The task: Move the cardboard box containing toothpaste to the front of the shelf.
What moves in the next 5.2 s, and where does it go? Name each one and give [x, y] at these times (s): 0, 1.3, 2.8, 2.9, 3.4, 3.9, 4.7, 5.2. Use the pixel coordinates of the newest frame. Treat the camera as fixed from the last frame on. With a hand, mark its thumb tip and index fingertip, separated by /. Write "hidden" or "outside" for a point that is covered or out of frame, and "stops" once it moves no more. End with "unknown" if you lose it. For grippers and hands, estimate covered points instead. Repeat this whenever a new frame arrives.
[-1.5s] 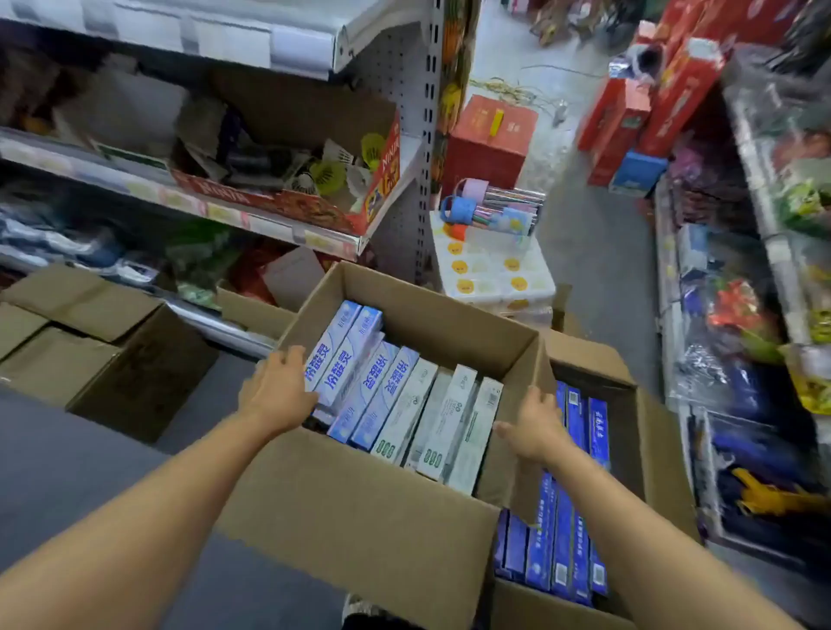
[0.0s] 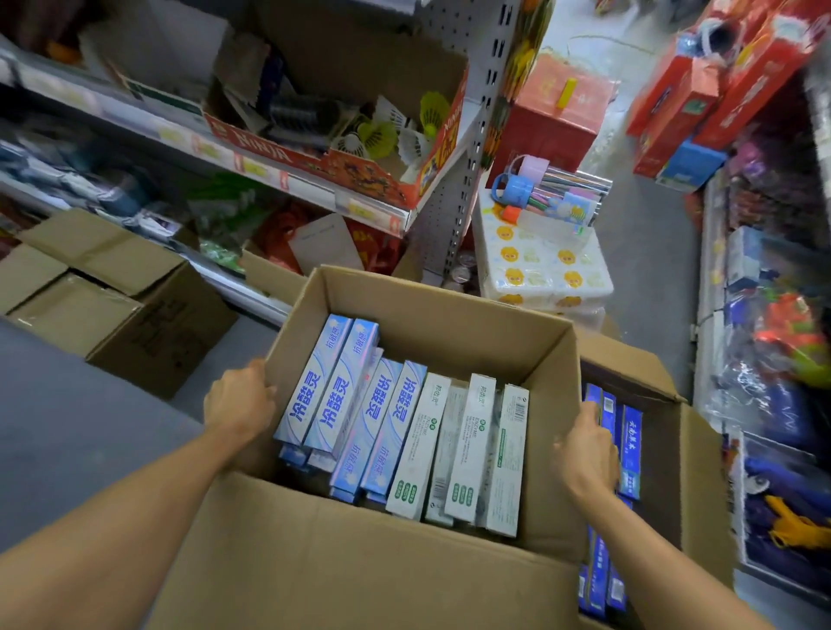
cardboard box of light blue and white toothpaste: [415, 429] outside outside outside outside outside outside outside
left hand: [271, 384]/[257, 372] outside outside outside outside outside outside outside
right hand: [565, 439]/[583, 419] [102, 231]/[114, 216] outside/[12, 160] [12, 171]/[25, 165] [42, 203]/[60, 194] [61, 211]/[76, 203] [71, 225]/[89, 222] outside/[21, 176]

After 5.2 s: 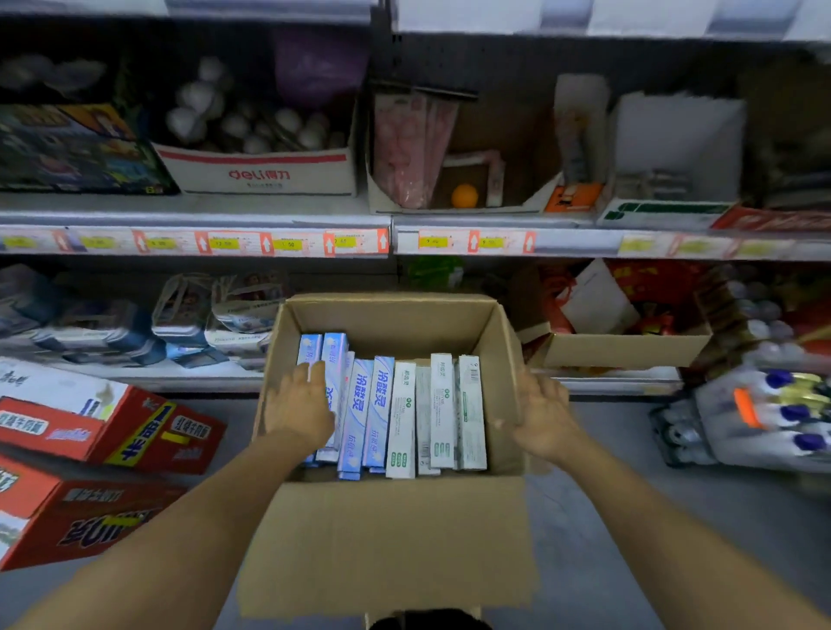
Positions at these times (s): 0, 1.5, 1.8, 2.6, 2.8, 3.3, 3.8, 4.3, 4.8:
left hand: [331, 406]/[319, 361] outside outside outside outside outside outside outside outside
right hand: [492, 419]/[521, 360] outside outside outside outside outside outside outside outside

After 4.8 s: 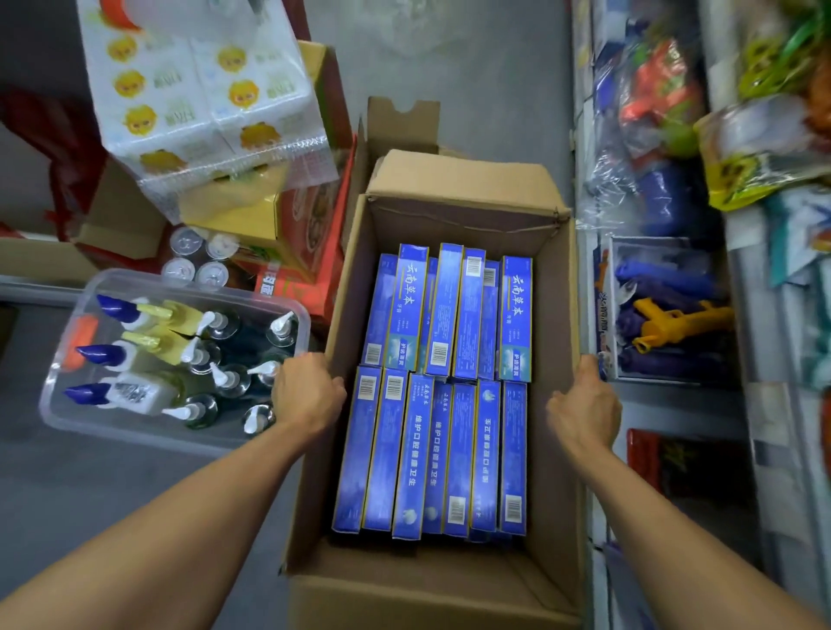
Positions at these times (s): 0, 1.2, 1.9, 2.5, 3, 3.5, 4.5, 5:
cardboard box of dark blue toothpaste: [441, 396] [338, 531] outside outside outside outside outside outside
left hand: [336, 374]/[323, 372] outside outside unknown
right hand: [565, 393]/[579, 373] [731, 315]/[749, 242] outside outside outside unknown

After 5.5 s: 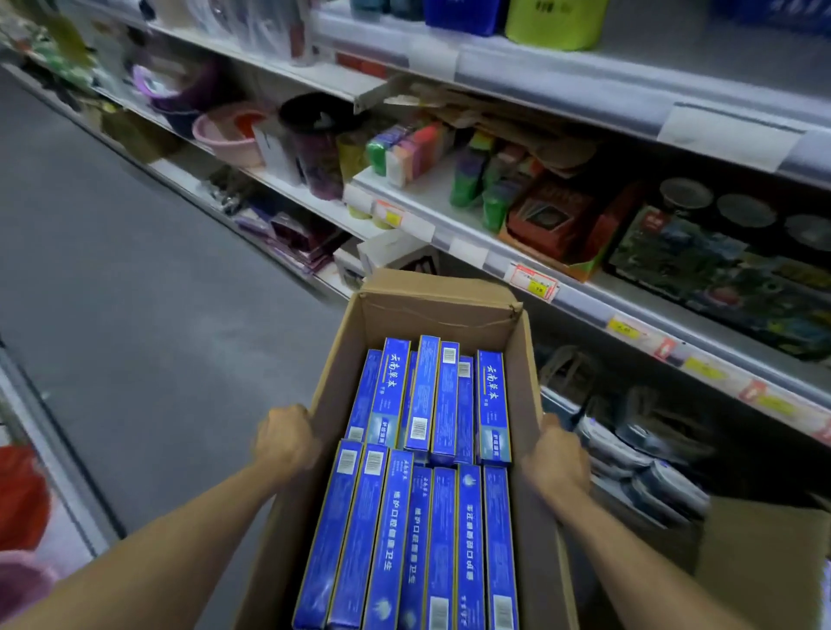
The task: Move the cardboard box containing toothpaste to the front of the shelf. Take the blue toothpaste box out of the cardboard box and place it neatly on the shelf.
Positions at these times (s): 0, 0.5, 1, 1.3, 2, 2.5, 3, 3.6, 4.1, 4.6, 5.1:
cardboard box of dark blue toothpaste: [418, 474] [402, 430] [416, 398] [419, 396] [419, 402] [420, 405] [432, 407] stops
blue toothpaste box with green end: [391, 539] [391, 539] [391, 539] [391, 539] [391, 539] [391, 539] [391, 539] [391, 539] [391, 539] [391, 539] [389, 388]
blue toothpaste box with green end: [422, 392] [422, 392] [422, 392] [422, 392] [422, 392] [422, 392] [422, 392] [422, 392] [422, 392] [422, 392] [462, 351]
left hand: [304, 436]/[298, 429] [330, 353]/[327, 350] [369, 327]/[362, 324] [375, 329]/[370, 327] [375, 339]/[368, 331] [375, 342]/[367, 325] [411, 373]/[405, 341] [417, 398]/[394, 366] [390, 416]/[371, 392] [375, 440]/[374, 415] [389, 386]/[380, 384]
right hand: [534, 444]/[547, 425] [483, 438]/[507, 429] [489, 424]/[508, 419] [489, 425]/[510, 419] [484, 432]/[504, 428] [473, 426]/[506, 432] [489, 408]/[514, 375] [508, 389]/[510, 350] [463, 379]/[464, 346] [461, 380]/[460, 352] [459, 358]/[446, 333]

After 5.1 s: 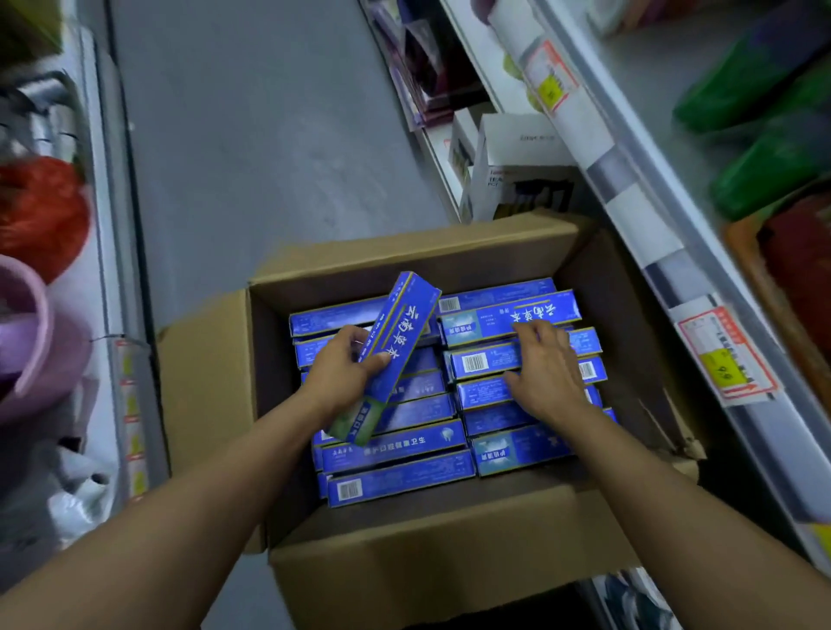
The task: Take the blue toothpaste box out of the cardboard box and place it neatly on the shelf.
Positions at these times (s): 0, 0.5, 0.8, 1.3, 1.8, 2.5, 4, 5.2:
blue toothpaste box with green end: [386, 357] [377, 352] [354, 330] [332, 282] [380, 135] hidden hidden hidden
blue toothpaste box with green end: [522, 353] [523, 343] [544, 330] [566, 287] hidden hidden hidden hidden
left hand: [388, 354]/[377, 345] [376, 341]/[366, 333] [359, 314]/[348, 310] [339, 262]/[324, 259] [334, 96]/[264, 15] unknown
right hand: [510, 367]/[515, 321] [502, 352]/[506, 320] [531, 296]/[529, 299] [578, 255]/[596, 263] unknown

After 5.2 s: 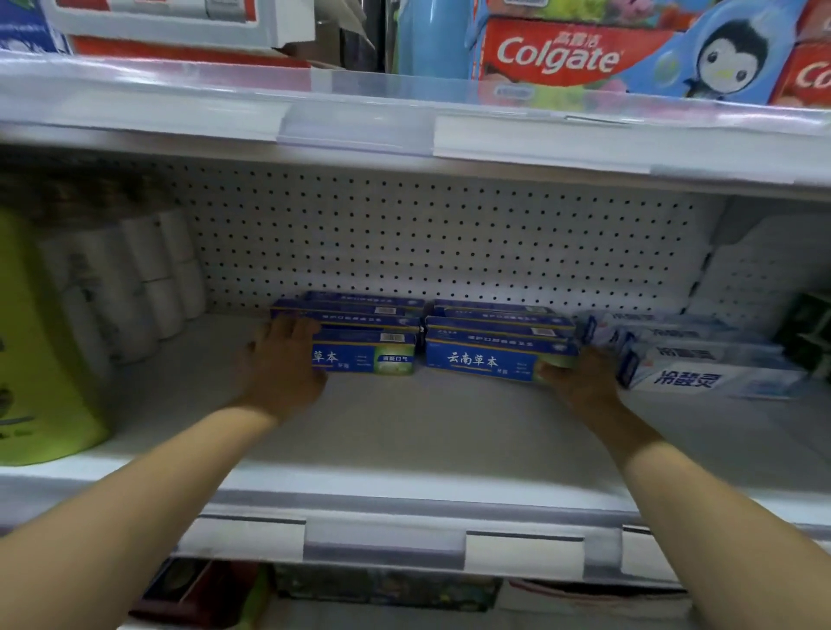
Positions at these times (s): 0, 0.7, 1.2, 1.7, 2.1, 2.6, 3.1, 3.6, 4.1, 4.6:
left hand: [318, 369]/[310, 323] [187, 456]/[146, 392] outside outside outside outside outside outside outside outside
right hand: [533, 367]/[551, 357] [315, 450]/[333, 365] outside outside outside outside outside outside outside outside/[267, 604]

